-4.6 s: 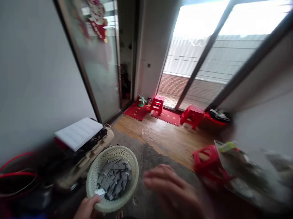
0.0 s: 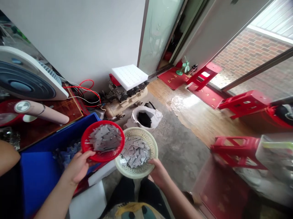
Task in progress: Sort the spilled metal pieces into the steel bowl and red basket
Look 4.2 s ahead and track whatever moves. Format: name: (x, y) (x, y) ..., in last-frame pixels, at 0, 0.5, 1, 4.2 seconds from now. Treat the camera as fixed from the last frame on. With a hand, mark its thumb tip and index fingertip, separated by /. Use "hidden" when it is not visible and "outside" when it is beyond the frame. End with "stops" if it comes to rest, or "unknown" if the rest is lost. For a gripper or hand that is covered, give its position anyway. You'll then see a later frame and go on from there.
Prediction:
cream perforated plastic basket: (137, 153) (150, 152) (145, 131) hidden
small red plastic basket: (103, 141) (162, 134) (179, 124) (36, 184)
large blue plastic bin: (57, 164) (57, 164) (57, 164) (79, 157)
left hand: (97, 152)/(96, 146) (127, 145)/(120, 132) (142, 150)/(147, 139) (38, 181)/(37, 181)
right hand: (150, 161)/(147, 150) (162, 156)/(158, 144) (162, 140)/(157, 131) (110, 140)/(109, 129)

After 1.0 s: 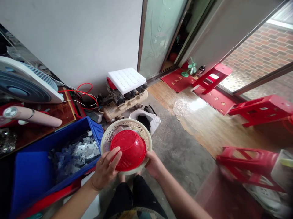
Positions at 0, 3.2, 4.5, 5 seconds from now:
small red plastic basket: (128, 150) (18, 186) (5, 213) outside
large blue plastic bin: (57, 163) (68, 161) (81, 172) outside
left hand: (119, 163)/(120, 154) (26, 181)/(27, 181) (37, 190)/(40, 188) outside
right hand: (142, 154)/(141, 142) (100, 145)/(100, 134) (108, 147)/(109, 144) unknown

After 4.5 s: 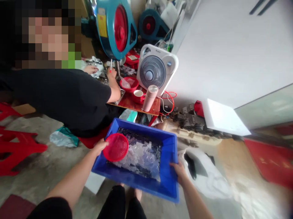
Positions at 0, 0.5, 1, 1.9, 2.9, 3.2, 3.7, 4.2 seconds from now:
small red plastic basket: (115, 147) outside outside outside outside outside outside outside
large blue plastic bin: (137, 158) (115, 190) outside outside outside outside outside (8, 81)
left hand: (111, 140)/(110, 139) outside outside outside outside outside outside outside/(8, 66)

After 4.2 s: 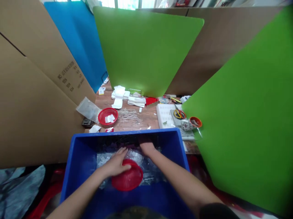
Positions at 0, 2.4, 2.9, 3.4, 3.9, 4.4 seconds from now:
small red plastic basket: (127, 175) (119, 176) stops
left hand: (128, 166)/(129, 150) (135, 141)/(135, 139) (138, 139)/(137, 136) (139, 137)/(138, 134) (137, 141)/(139, 136) unknown

